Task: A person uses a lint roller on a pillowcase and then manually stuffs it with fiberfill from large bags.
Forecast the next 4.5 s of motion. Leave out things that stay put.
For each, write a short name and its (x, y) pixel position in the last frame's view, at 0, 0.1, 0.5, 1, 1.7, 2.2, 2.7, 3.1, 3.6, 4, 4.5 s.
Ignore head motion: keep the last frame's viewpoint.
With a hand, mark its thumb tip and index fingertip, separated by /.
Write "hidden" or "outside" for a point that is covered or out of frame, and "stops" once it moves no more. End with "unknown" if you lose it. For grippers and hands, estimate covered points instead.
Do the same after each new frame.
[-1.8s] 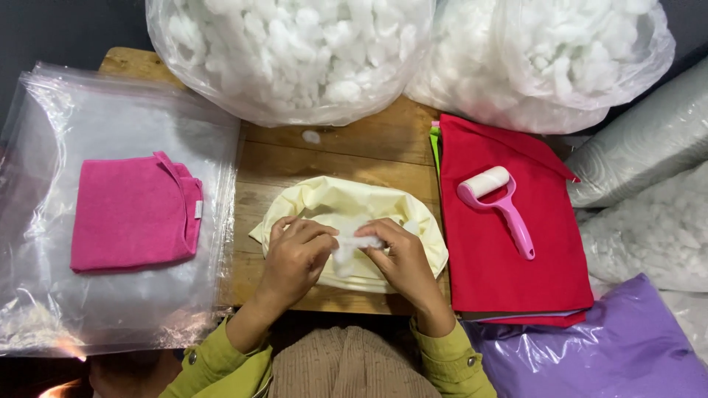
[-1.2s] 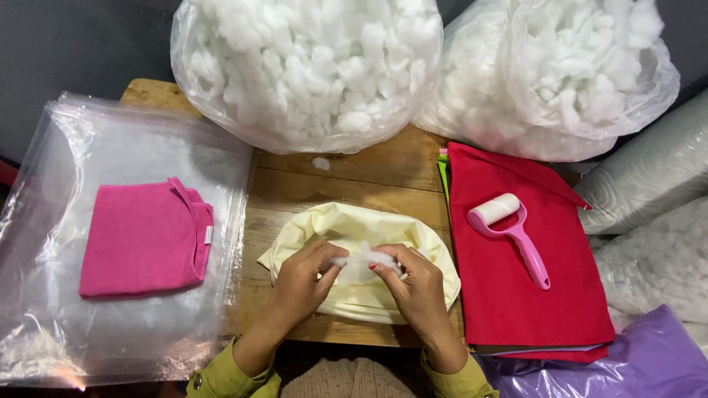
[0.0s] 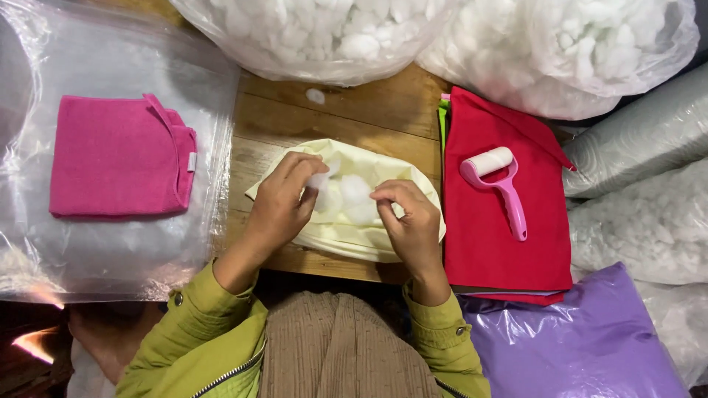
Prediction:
white fiberfill clump: (345, 196) (347, 202) (330, 212) (350, 200) (350, 200) (350, 200) (350, 200) hidden hidden hidden hidden
white fiberfill clump: hidden hidden hidden hidden hidden outside outside (368, 175) (348, 182) (351, 199) (377, 199)
left hand: (315, 184)/(326, 175) (316, 180)/(328, 176) (315, 207)/(318, 193) (320, 200)/(327, 193) (354, 186)/(354, 150) outside outside (334, 183)/(340, 183) (337, 197)/(335, 187) (304, 196)/(311, 197) (357, 212)/(355, 189)
right hand: (377, 196)/(371, 197) (392, 198)/(384, 193) (337, 220)/(333, 207) (385, 198)/(386, 186) (382, 206)/(381, 174) outside outside (400, 202)/(392, 170) (367, 194)/(365, 170) (394, 203)/(382, 183) (398, 215)/(397, 186)

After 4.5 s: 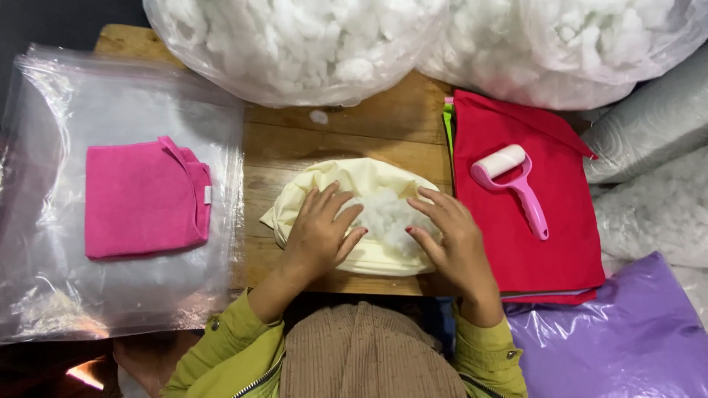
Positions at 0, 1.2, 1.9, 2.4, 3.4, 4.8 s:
white fiberfill clump: (385, 218) (360, 221) (397, 224) hidden hidden hidden
white fiberfill clump: hidden hidden hidden hidden outside (366, 212)
left hand: (367, 231)/(363, 208) (334, 239)/(337, 215) (377, 242)/(374, 223) (372, 244)/(367, 218) outside (328, 213)/(327, 214)
right hand: (407, 232)/(404, 203) (386, 244)/(374, 229) (431, 223)/(434, 204) (383, 227)/(381, 199) outside (404, 218)/(404, 210)

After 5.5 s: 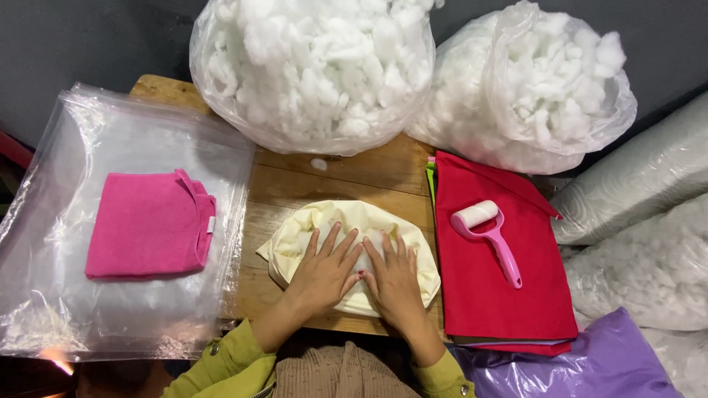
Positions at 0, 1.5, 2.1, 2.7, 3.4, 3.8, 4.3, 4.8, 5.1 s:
white fiberfill clump: hidden (418, 49) (361, 238) (371, 254) (359, 243) hidden hidden hidden hidden
white fiberfill clump: hidden hidden hidden hidden (442, 13) (442, 13) (442, 13) outside outside
left hand: (361, 276)/(363, 243) (391, 31)/(396, 27) (333, 239)/(342, 226) (343, 259)/(346, 251) (358, 268)/(360, 239) (345, 239)/(344, 215) (414, 69)/(421, 19) (421, 0)/(425, 5) outside
right hand: (364, 271)/(366, 240) (441, 68)/(428, 47) (413, 253)/(394, 254) (404, 263)/(399, 260) (365, 266)/(364, 237) (363, 246)/(362, 218) (457, 33)/outside (441, 17)/outside outside

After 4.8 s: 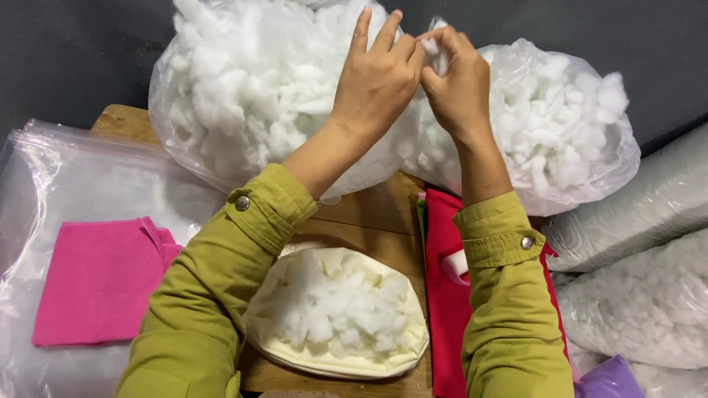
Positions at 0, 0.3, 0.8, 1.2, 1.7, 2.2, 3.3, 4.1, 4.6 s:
white fiberfill clump: (431, 46) (469, 30) (340, 310) (340, 311) hidden hidden hidden hidden hidden
large white fiberfill clump: hidden hidden hidden hidden hidden hidden (307, 54) (319, 44) (361, 111)
left hand: (405, 49)/(411, 53) (434, 29)/(454, 6) (329, 314)/(336, 292) (321, 324)/(320, 317) (330, 334)/(324, 316) (333, 333)/(329, 295) (280, 91)/(239, 30) (317, 39)/(315, 37) (372, 117)/(371, 107)
right hand: (428, 67)/(420, 45) (459, 43)/(462, 15) (354, 334)/(348, 298) (359, 331)/(352, 317) (371, 319)/(362, 287) (344, 316)/(349, 287) (317, 118)/(310, 89) (395, 66)/(392, 52) (355, 127)/(368, 115)

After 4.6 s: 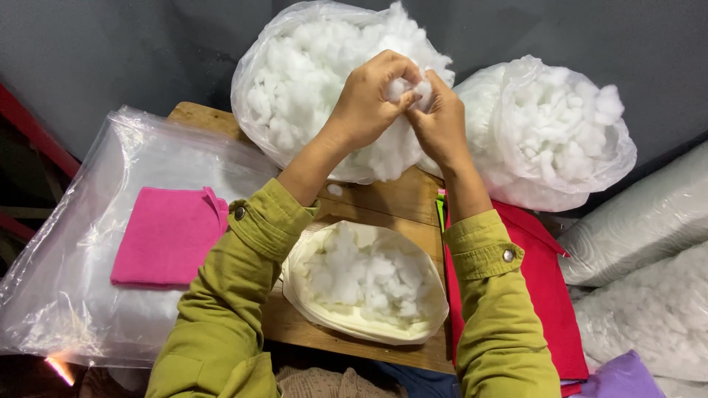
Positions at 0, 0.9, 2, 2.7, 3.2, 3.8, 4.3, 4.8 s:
large white fiberfill clump: (407, 88) (457, 165) (380, 276) (375, 272) (375, 272) (375, 272) (380, 283) (379, 285)
left hand: (414, 96)/(414, 86) (372, 170)/(390, 145) (357, 273)/(361, 252) (364, 279)/(367, 254) (368, 284)/(362, 250) (366, 309)/(358, 260) (373, 287)/(372, 273) (363, 293)/(360, 279)
right hand: (400, 103)/(409, 96) (448, 207)/(451, 183) (402, 303)/(389, 291) (381, 291)/(381, 251) (386, 288)/(376, 264) (362, 301)/(366, 262) (394, 293)/(391, 274) (404, 277)/(407, 259)

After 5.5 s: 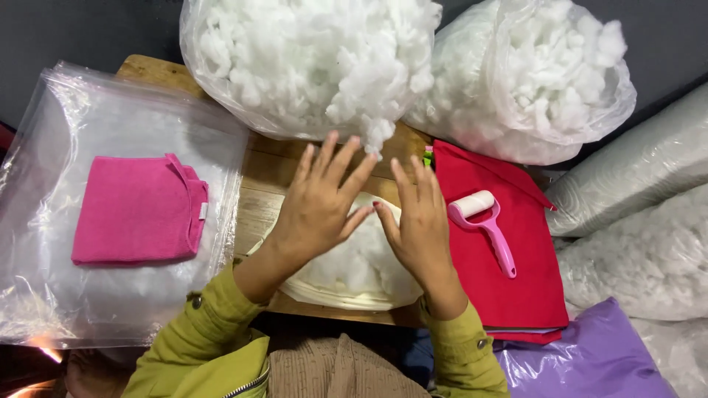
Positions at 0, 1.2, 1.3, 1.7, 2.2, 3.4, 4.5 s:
cream pillowcase: (348, 256) (348, 256) (348, 256) (348, 256) (348, 256) (348, 274) (346, 274)
white fiberfill clump: (367, 97) (412, 139) (394, 202) (359, 236) (351, 246) (351, 246) hidden
left hand: (371, 207)/(374, 155) (391, 145)/(396, 134) (375, 208)/(382, 201) (334, 247)/(341, 226) (344, 270)/(338, 240) (368, 302)/(359, 254) (309, 192)/(307, 187)
right hand: (375, 201)/(392, 161) (471, 158)/(456, 136) (452, 206)/(433, 185) (389, 253)/(384, 225) (354, 263)/(355, 237) (359, 287)/(364, 248) (329, 178)/(327, 180)

